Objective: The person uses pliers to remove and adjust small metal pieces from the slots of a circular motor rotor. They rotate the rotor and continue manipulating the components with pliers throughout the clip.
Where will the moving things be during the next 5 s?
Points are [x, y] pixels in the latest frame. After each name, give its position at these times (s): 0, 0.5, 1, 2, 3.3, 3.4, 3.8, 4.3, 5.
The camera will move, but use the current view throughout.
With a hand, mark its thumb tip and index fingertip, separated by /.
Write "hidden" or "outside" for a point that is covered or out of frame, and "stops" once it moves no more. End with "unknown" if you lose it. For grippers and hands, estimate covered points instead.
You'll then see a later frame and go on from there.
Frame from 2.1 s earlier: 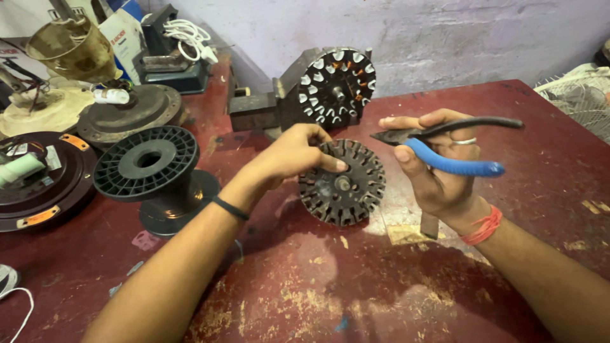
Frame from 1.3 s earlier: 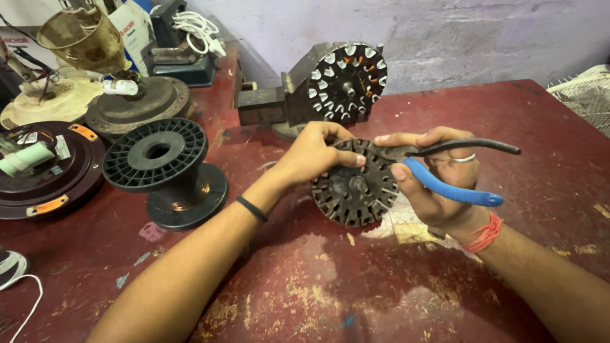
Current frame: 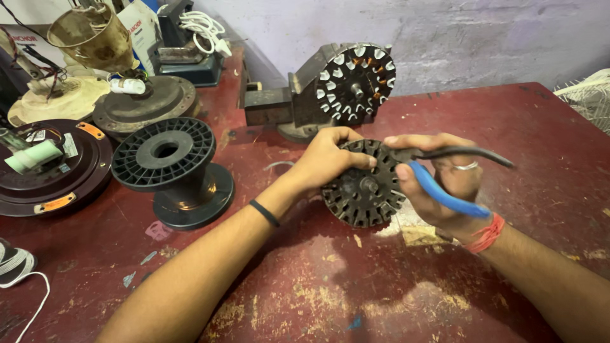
dark slotted metal rotor disc: [363, 183] [363, 182] [363, 183] [364, 182] [364, 181] [365, 180] [366, 180] [378, 174] [365, 182]
pliers with blue and black handles: [434, 170] [428, 160] [430, 158] [451, 163] [422, 161] [437, 161] [444, 148] [441, 133] [431, 144]
left hand: [372, 162]/[368, 151] [373, 154]/[374, 151] [373, 156]/[374, 154] [371, 160]/[371, 150] [371, 160]/[373, 152] [370, 161]/[370, 152] [343, 134]/[355, 133] [376, 156]/[373, 138] [359, 159]/[374, 145]
right hand: [403, 168]/[427, 145] [403, 160]/[429, 135] [400, 157]/[409, 134] [410, 162]/[427, 139] [392, 168]/[408, 140] [395, 165]/[412, 136] [410, 157]/[426, 128] [407, 143]/[454, 91] [398, 156]/[513, 91]

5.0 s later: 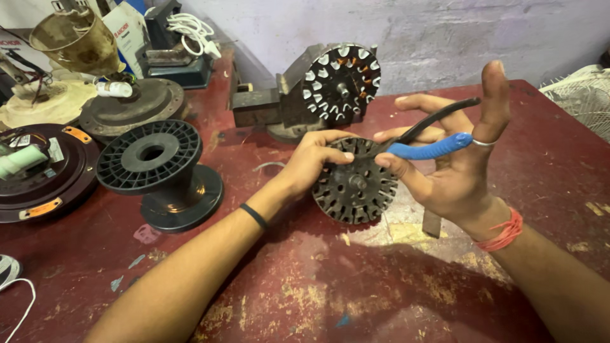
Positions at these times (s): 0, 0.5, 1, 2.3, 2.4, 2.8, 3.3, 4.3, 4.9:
pliers with blue and black handles: [413, 141] [409, 141] [408, 151] [416, 155] [421, 154] [432, 147] [437, 141] [433, 134] [432, 143]
right hand: [383, 154]/[486, 87] [384, 160]/[463, 92] [382, 170]/[466, 102] [397, 159]/[467, 119] [396, 158]/[463, 114] [398, 145]/[477, 102] [400, 143]/[467, 103] [401, 141]/[479, 91] [400, 146]/[481, 106]

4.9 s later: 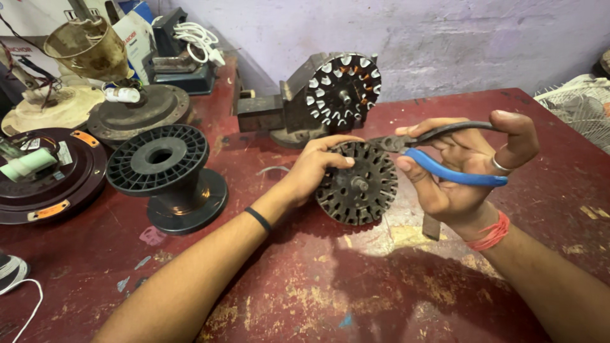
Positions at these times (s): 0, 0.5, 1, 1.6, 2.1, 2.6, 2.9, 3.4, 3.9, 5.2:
pliers with blue and black handles: [431, 150] [421, 157] [412, 154] [412, 151] [418, 155] [424, 130] [430, 127] [423, 122] [415, 130] [405, 140]
right hand: [400, 153]/[477, 115] [388, 159]/[455, 122] [387, 159]/[455, 122] [388, 156]/[457, 115] [392, 158]/[462, 122] [405, 135]/[475, 80] [408, 133]/[462, 90] [404, 137]/[457, 73] [394, 143]/[439, 89] [385, 154]/[408, 119]

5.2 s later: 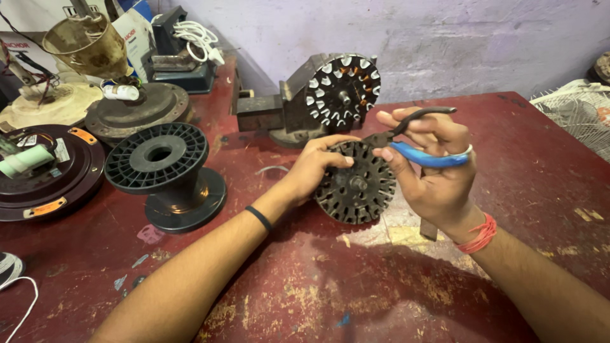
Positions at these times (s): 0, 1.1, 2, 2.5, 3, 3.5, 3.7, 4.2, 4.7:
pliers with blue and black handles: [408, 140] [399, 145] [387, 133] [412, 136] [393, 159] [391, 150] [390, 151] [389, 136] [431, 126]
left hand: [349, 161]/[363, 145] [348, 161]/[361, 145] [346, 162]/[364, 149] [348, 162]/[363, 146] [347, 162]/[361, 145] [346, 162]/[361, 145] [346, 161]/[360, 147] [347, 162]/[357, 160] [350, 163]/[364, 150]
right hand: [388, 153]/[412, 119] [372, 161]/[397, 113] [369, 143]/[374, 115] [387, 143]/[413, 111] [368, 162]/[393, 131] [364, 160]/[394, 113] [366, 149]/[385, 122] [366, 149]/[383, 123] [400, 119]/[432, 98]

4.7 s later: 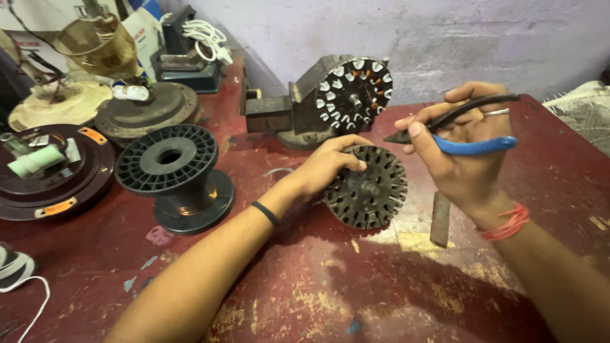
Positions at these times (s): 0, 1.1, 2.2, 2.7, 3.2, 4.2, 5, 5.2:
pliers with blue and black handles: [448, 131] [427, 173] [440, 173] [441, 165] [424, 172] [439, 171] [425, 167] [423, 163]
left hand: [362, 166]/[375, 152] [362, 151]/[369, 154] [363, 152]/[367, 157] [349, 145]/[358, 141] stops
right hand: [416, 123]/[450, 101] [389, 174]/[419, 146] [397, 169]/[424, 140] [405, 169]/[432, 143] [390, 172]/[410, 148] [396, 175]/[411, 147] [391, 170]/[407, 145] [393, 167]/[407, 142]

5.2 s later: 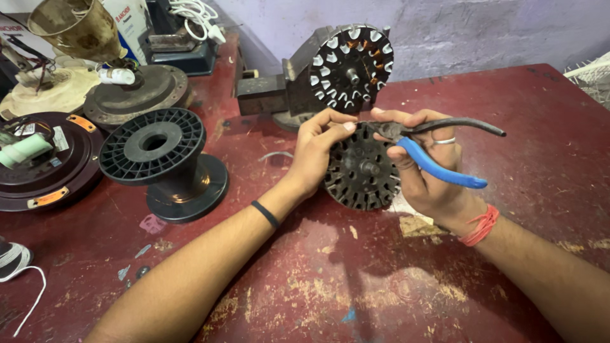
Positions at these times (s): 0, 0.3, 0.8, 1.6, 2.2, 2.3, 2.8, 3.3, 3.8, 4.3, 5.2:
pliers with blue and black handles: [424, 145] [422, 144] [422, 145] [415, 149] [424, 152] [421, 150] [418, 150] [426, 151] [428, 150] [468, 102] [450, 84]
left hand: [350, 126]/[356, 125] [350, 126]/[356, 124] [350, 126]/[357, 124] [347, 129]/[357, 120] [348, 129]/[359, 120] [348, 128]/[358, 121] [349, 129]/[359, 120] [350, 130]/[359, 121] [349, 129]/[359, 121] [369, 138]/[363, 128] [363, 140]/[364, 138]
right hand: [392, 150]/[407, 122] [390, 150]/[405, 125] [388, 154]/[403, 125] [383, 159]/[402, 129] [384, 157]/[399, 126] [384, 157]/[401, 126] [379, 159]/[395, 127] [385, 156]/[402, 131] [387, 154]/[403, 131] [455, 90]/[462, 99] [435, 95]/[425, 74]

